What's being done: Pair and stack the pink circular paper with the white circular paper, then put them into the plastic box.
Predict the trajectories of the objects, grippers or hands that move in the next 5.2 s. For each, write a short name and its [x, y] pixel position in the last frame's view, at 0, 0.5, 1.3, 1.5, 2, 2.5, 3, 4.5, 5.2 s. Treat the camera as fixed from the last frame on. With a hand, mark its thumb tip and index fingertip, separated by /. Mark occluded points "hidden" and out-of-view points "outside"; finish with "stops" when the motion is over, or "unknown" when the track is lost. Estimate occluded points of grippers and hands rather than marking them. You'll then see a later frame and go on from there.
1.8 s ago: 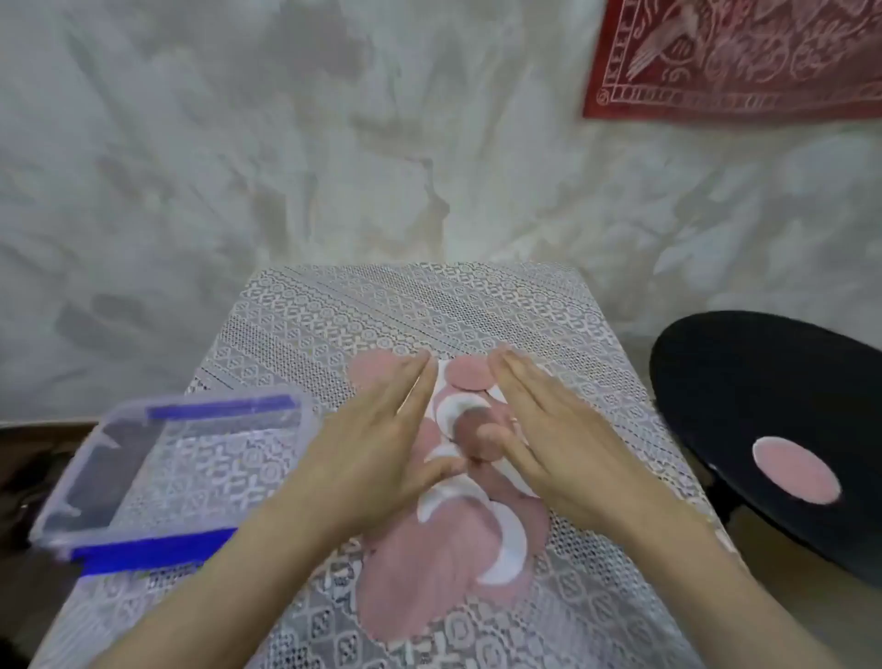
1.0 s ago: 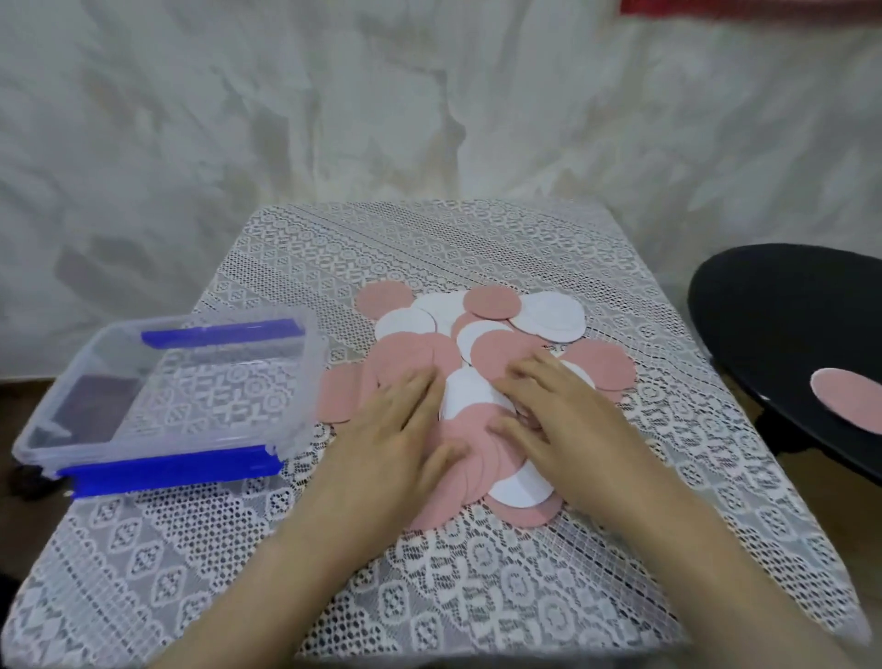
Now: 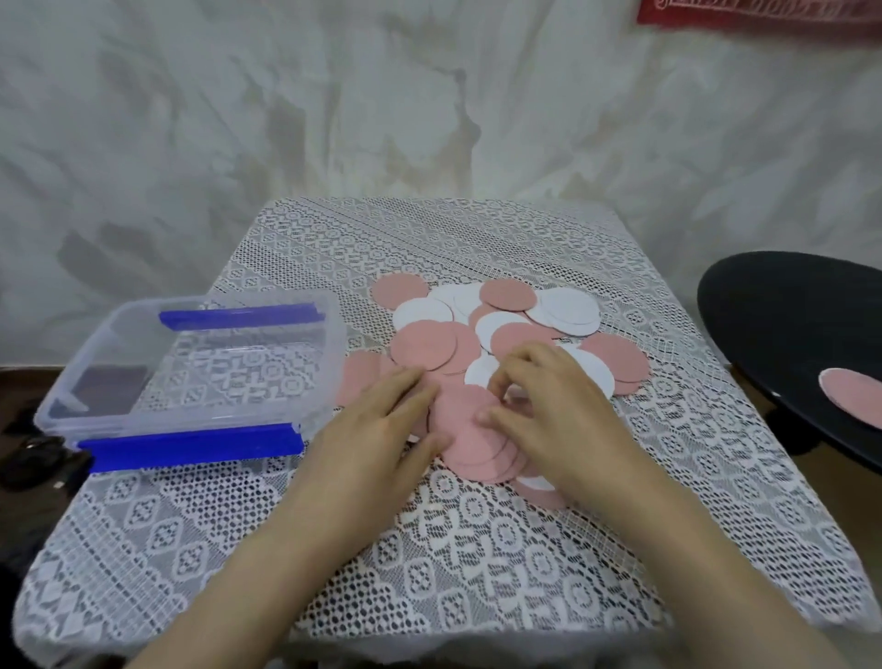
pink paper circle: [466, 419] [456, 431] [428, 421] [432, 427] hidden hidden hidden hidden hidden
pink paper circle: [478, 447] [478, 447] [512, 373] [478, 408] [434, 432] [426, 431] [426, 446] hidden hidden
pink paper circle: hidden hidden [498, 449] [498, 449] [498, 449] [509, 425] [467, 437] [354, 418] [166, 354]
left hand: [449, 428]/[440, 367] [454, 433]/[455, 403] [414, 414]/[424, 422] [402, 410]/[429, 430] [421, 421]/[424, 435] [410, 418]/[432, 399] [421, 419]/[462, 399] [344, 424]/[348, 420] [78, 358]/[70, 323]
right hand: [471, 414]/[490, 404] [479, 402]/[470, 423] [523, 366]/[544, 398] [498, 403]/[504, 428] [494, 410]/[475, 398] [510, 410]/[532, 417] [480, 428]/[479, 429] [391, 418]/[383, 431] [186, 338]/[175, 350]

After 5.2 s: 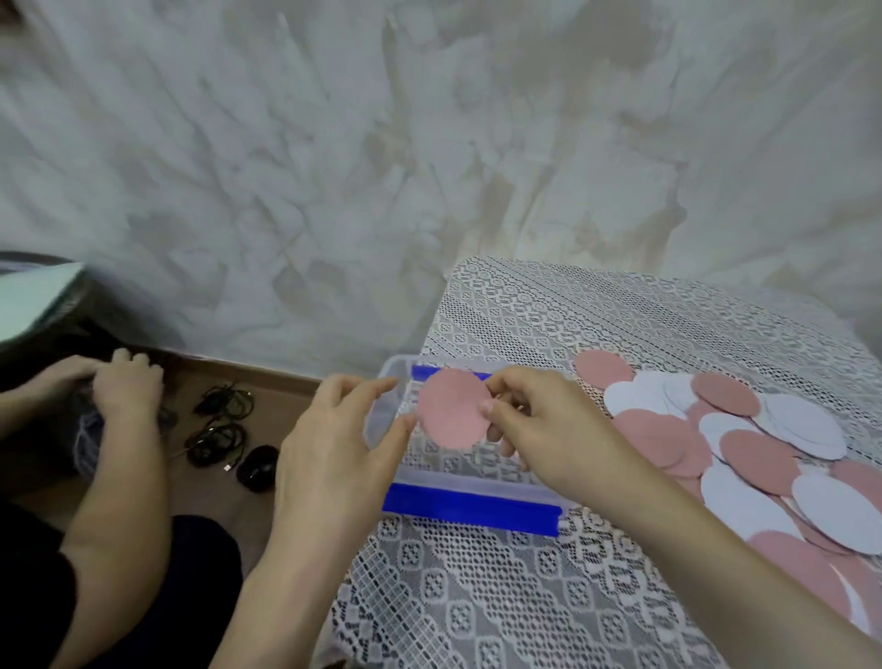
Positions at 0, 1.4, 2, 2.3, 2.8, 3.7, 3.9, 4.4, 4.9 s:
pink paper circle: [455, 408] [445, 423] [431, 416] stops
pink paper circle: [799, 572] [799, 572] [799, 572] [799, 572] [825, 584] [759, 560] [749, 560] [724, 550] [721, 545]
white paper circle: hidden hidden hidden [803, 520] [803, 520] [803, 520] [803, 520] [814, 533] [845, 519]
left hand: [411, 409]/[395, 371] [438, 423]/[413, 373] [664, 429]/[625, 393] [764, 508]/[721, 490] [777, 518]/[746, 474] [788, 559]/[778, 566] [772, 556]/[768, 574] [736, 537]/[733, 554] [736, 530]/[730, 545]
right hand: [483, 400]/[477, 412] [481, 425]/[485, 421] [745, 436]/[740, 404] [832, 520]/[825, 480] [852, 580]/[844, 531] [790, 561]/[820, 581] [797, 557]/[813, 572] [798, 540]/[818, 498] [855, 502]/[864, 529]

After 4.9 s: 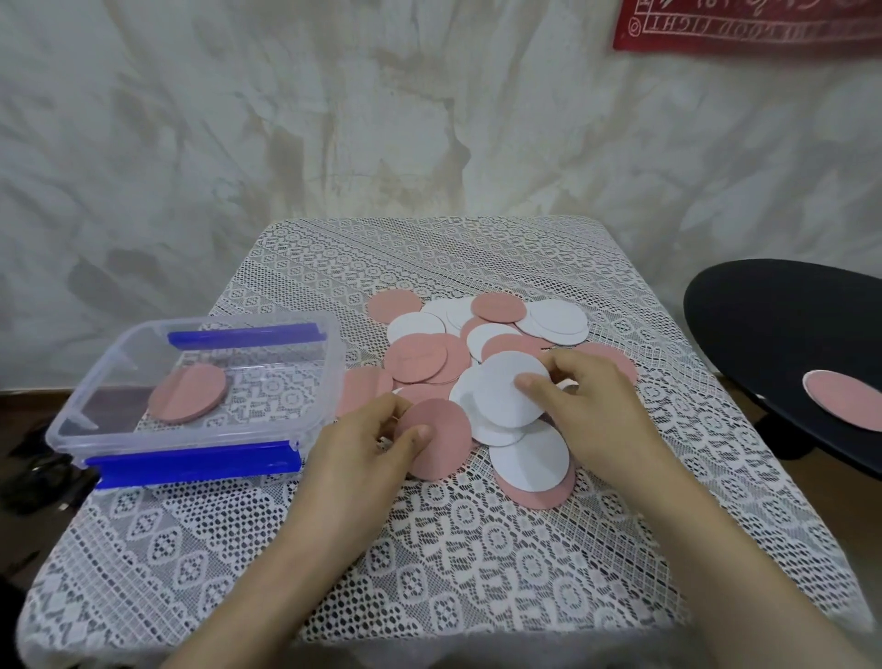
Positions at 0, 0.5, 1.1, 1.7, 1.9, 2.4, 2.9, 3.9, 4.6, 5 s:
white paper circle: [511, 388] [463, 439] [447, 446] [429, 445] [421, 445] hidden hidden hidden hidden hidden
white paper circle: [489, 418] [489, 418] [495, 405] [514, 388] [460, 448] [430, 461] [418, 452] [223, 400] [220, 402] [216, 398]
left hand: [423, 419]/[419, 433] [435, 420]/[453, 432] [432, 434]/[419, 425] [413, 428]/[419, 417] [418, 427]/[444, 414] [417, 463]/[431, 416] [400, 450]/[408, 443] [99, 372]/[95, 336] [85, 390]/[104, 339] [107, 386]/[107, 345]
right hand: [519, 373]/[531, 393] [463, 425]/[484, 430] [480, 420]/[501, 385] [520, 383]/[535, 396] [471, 442]/[469, 427] [443, 465]/[467, 479] [428, 462]/[434, 467] [196, 377]/[206, 376] [188, 419]/[198, 375] [188, 402]/[203, 368]

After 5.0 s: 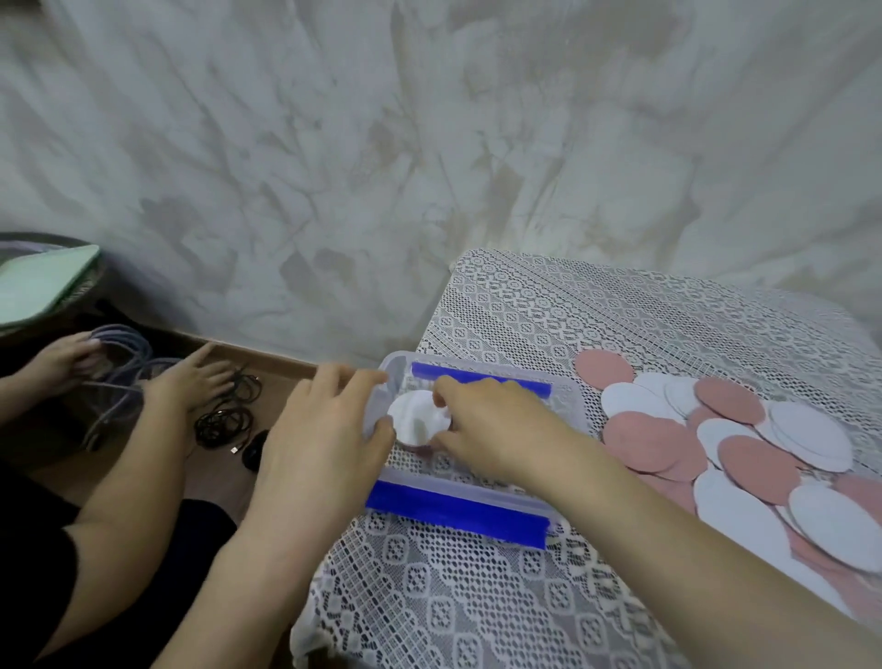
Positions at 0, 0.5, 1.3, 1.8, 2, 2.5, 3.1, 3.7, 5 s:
white paper circle: [419, 417] [401, 406] stops
white paper circle: [744, 523] [750, 526] [759, 530] [765, 523] [758, 524] [742, 561] [719, 565] [714, 556] [707, 564]
white paper circle: [813, 589] [813, 589] [813, 589] [813, 589] [813, 589] [813, 589] [813, 611] [800, 545] [731, 571]
left hand: [386, 413]/[384, 371] [528, 405]/[518, 374] [730, 543]/[706, 498] [708, 532]/[715, 486] [704, 527]/[712, 481] [741, 546]/[739, 526] [705, 531]/[721, 540] [696, 526]/[714, 539] [701, 538]/[732, 513]
right hand: [432, 436]/[440, 401] [594, 415]/[607, 372] [759, 542]/[763, 502] [776, 516]/[796, 509] [778, 505]/[787, 503] [764, 525]/[767, 541] [788, 617]/[779, 543] [802, 515]/[809, 541] [808, 550]/[858, 586]

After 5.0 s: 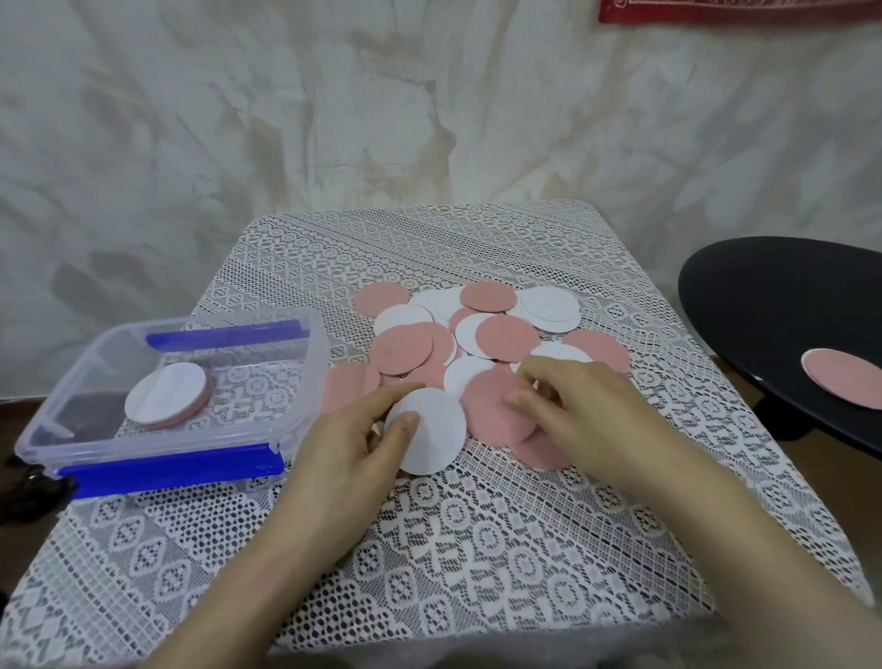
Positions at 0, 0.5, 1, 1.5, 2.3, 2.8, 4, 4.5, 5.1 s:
white paper circle: [427, 430] [439, 460] hidden hidden hidden hidden hidden hidden hidden
pink paper circle: [498, 407] [463, 428] [433, 450] [427, 433] [406, 435] [276, 434] [111, 381] [156, 404] [161, 396]
left hand: [412, 412]/[436, 381] [419, 416]/[459, 394] [439, 439]/[445, 425] [422, 434]/[435, 426] [406, 441]/[416, 433] [300, 440]/[307, 439] [87, 388]/[80, 379] [39, 403]/[28, 350] [70, 405]/[59, 352]
right hand: [508, 394]/[544, 410] [477, 425]/[499, 435] [446, 449]/[481, 457] [445, 441]/[450, 444] [436, 438]/[443, 456] [344, 415]/[347, 434] [176, 361]/[167, 382] [181, 375]/[186, 379] [184, 407]/[184, 386]

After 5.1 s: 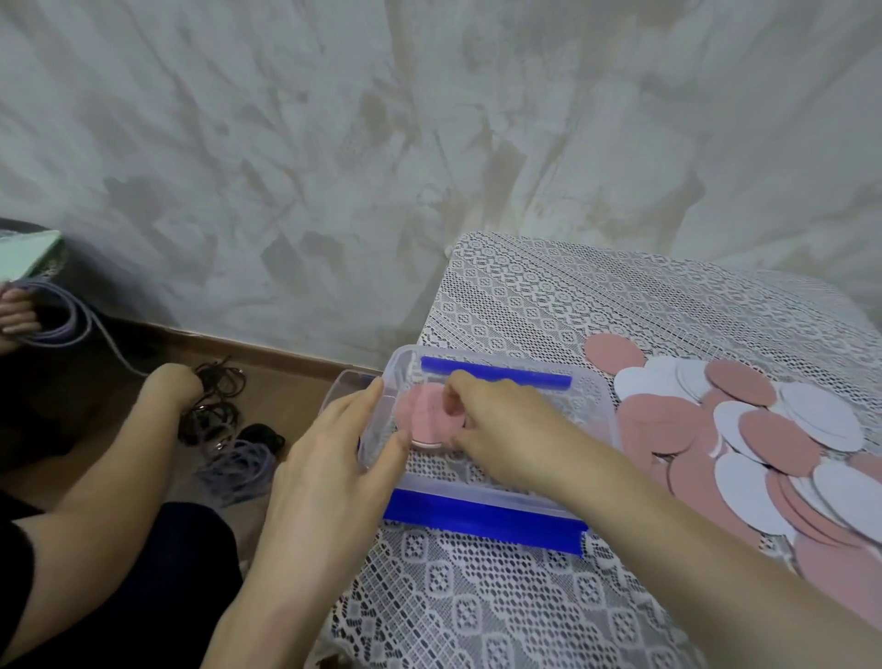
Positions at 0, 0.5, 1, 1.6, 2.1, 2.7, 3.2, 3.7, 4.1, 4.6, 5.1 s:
white paper circle: [850, 499] [850, 499] [850, 499] [850, 499] [853, 508] [822, 505] [787, 508] [767, 554] [728, 529] [739, 513] [738, 513]
pink paper circle: [780, 441] [780, 441] [780, 441] [780, 441] [780, 441] [780, 441] [780, 441] [780, 441] [780, 441] [787, 450] [785, 541]
left hand: [408, 423]/[391, 365] [422, 413]/[404, 385] [667, 414]/[637, 387] [750, 519]/[729, 468] [739, 529]/[715, 475] [745, 538]/[713, 482] [755, 534]/[720, 464] [797, 557]/[785, 542] [741, 522]/[745, 524] [732, 500]/[757, 504] [780, 528]/[797, 528]
right hand: [453, 431]/[451, 409] [483, 431]/[474, 394] [740, 430]/[723, 398] [863, 509]/[838, 473] [870, 526]/[875, 484] [835, 528]/[841, 470] [800, 529]/[803, 471] [803, 541]/[805, 555] [818, 481]/[809, 466] [800, 449]/[818, 464] [790, 532]/[813, 551]

